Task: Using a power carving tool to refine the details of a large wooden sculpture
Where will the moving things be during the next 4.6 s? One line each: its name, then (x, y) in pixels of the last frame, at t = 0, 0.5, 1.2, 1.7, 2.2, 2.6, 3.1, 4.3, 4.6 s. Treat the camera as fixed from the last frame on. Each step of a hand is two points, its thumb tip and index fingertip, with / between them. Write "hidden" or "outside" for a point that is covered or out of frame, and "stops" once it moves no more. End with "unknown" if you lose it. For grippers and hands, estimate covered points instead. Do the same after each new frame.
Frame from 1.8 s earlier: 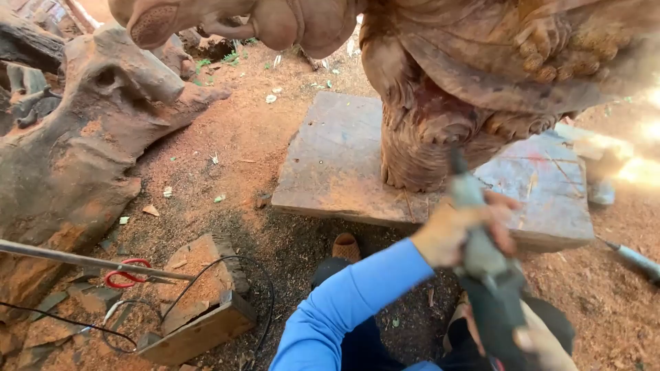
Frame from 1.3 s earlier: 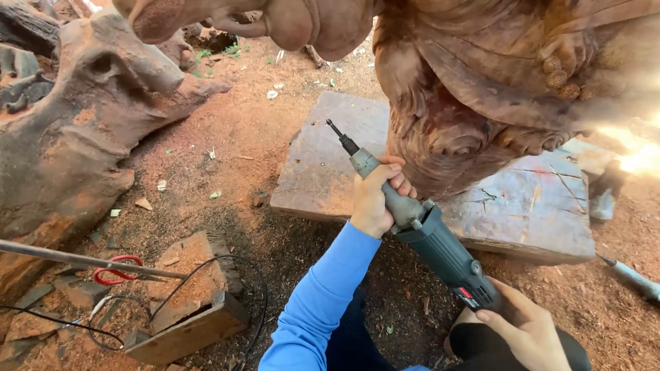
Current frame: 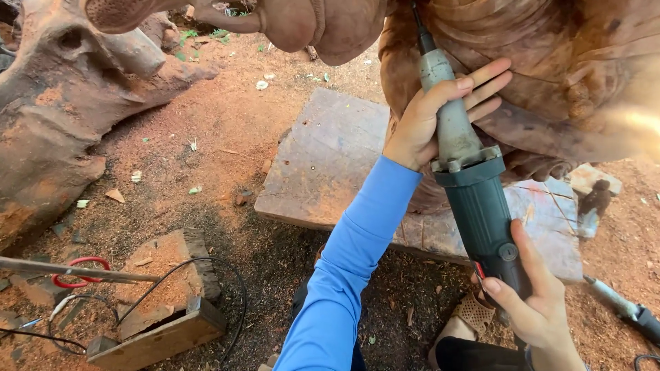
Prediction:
green and silver die grinder: (470, 174) (469, 174) (464, 171) (462, 170) (461, 168) (459, 166) (466, 170) stops
left hand: (471, 79)/(495, 82) (470, 82)/(492, 85) (465, 79)/(495, 79) (465, 77)/(491, 82) (463, 74)/(457, 96) (463, 75)/(456, 94) (464, 71)/(506, 55) stops
right hand: (488, 282)/(515, 225) (488, 283)/(514, 227) (481, 279)/(508, 222) (477, 276)/(506, 221) (476, 274)/(506, 221) (475, 273)/(504, 219) (481, 277)/(513, 221) (483, 296)/(514, 231) (481, 295)/(514, 231)

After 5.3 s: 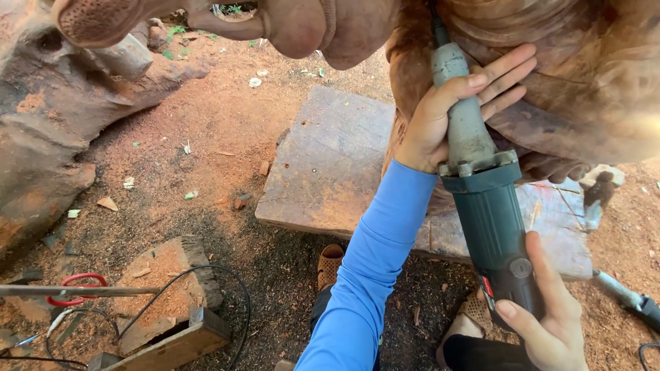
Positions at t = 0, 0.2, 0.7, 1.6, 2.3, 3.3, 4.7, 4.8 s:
green and silver die grinder: (482, 177) (482, 179) (486, 180) (487, 182) (487, 185) (488, 183) (493, 188) (493, 188)
left hand: (484, 75)/(500, 96) (483, 78)/(491, 95) (488, 83)/(530, 62) (489, 85)/(528, 52) (489, 89)/(528, 52) (490, 87)/(529, 52) (497, 90)/(530, 52) (498, 92)/(530, 51)
right hand: (501, 305)/(530, 237) (500, 304)/(530, 240) (505, 310)/(535, 242) (504, 308)/(537, 241) (501, 311)/(538, 244) (504, 309)/(538, 243) (508, 311)/(543, 248) (505, 313)/(542, 250)

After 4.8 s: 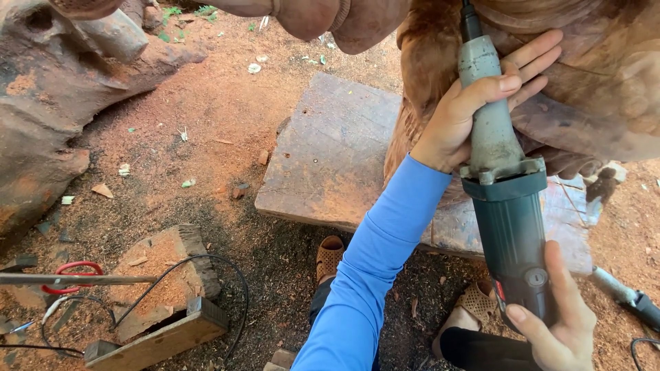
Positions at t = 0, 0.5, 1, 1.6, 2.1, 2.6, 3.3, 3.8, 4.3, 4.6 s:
green and silver die grinder: (504, 183) (508, 181) (519, 165) (526, 156) (527, 155) (529, 155) (527, 157) (529, 153) (527, 152) (527, 158)
left hand: (518, 81)/(553, 39) (519, 80)/(556, 41) (543, 55)/(571, 28) (545, 42)/(541, 58) (543, 45)/(539, 54) (549, 50)/(537, 62) (544, 54)/(531, 70) (543, 49)/(534, 59) (547, 50)/(534, 58) (544, 56)/(531, 69)
right hand: (511, 311)/(551, 247) (515, 311)/(555, 245) (518, 275)/(557, 220) (525, 269)/(557, 209) stops

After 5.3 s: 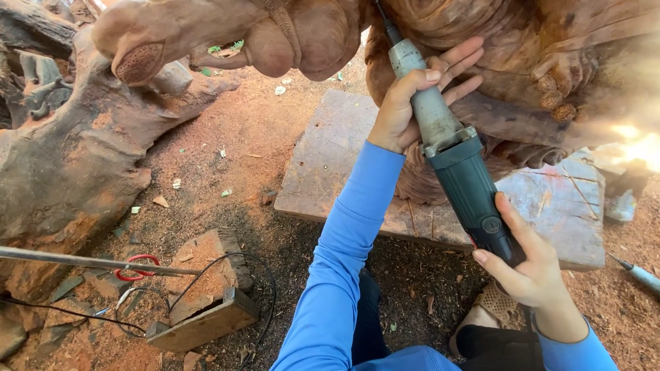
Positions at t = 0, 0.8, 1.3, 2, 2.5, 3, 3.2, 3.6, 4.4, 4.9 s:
left hand: (440, 75)/(438, 84) (438, 76)/(433, 86) (439, 75)/(436, 86) (439, 62)/(443, 70) (442, 66)/(435, 80) (442, 66)/(439, 74) (442, 67)/(436, 79) (442, 71)/(437, 82) (442, 73)/(441, 81) (440, 76)/(437, 85)

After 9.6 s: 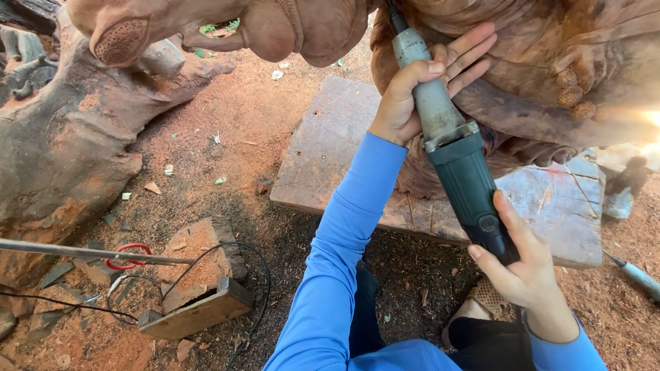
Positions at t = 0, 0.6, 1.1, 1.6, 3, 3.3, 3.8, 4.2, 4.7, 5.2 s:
green and silver die grinder: (454, 149) (449, 147) (449, 149) (451, 150) (444, 159) (444, 160) (441, 159) (439, 163) stops
left hand: (446, 66)/(442, 78) (442, 60)/(440, 73) (442, 63)/(439, 79) (445, 65)/(441, 77) (426, 69)/(438, 86) (426, 71)/(434, 87) (423, 64)/(474, 48) (422, 68)/(472, 51) stops
right hand: (476, 249)/(500, 197) (471, 261)/(499, 201) (471, 257)/(497, 201) (472, 254)/(498, 202) (464, 271)/(489, 207) (464, 273)/(488, 210) (462, 277)/(489, 212) stops

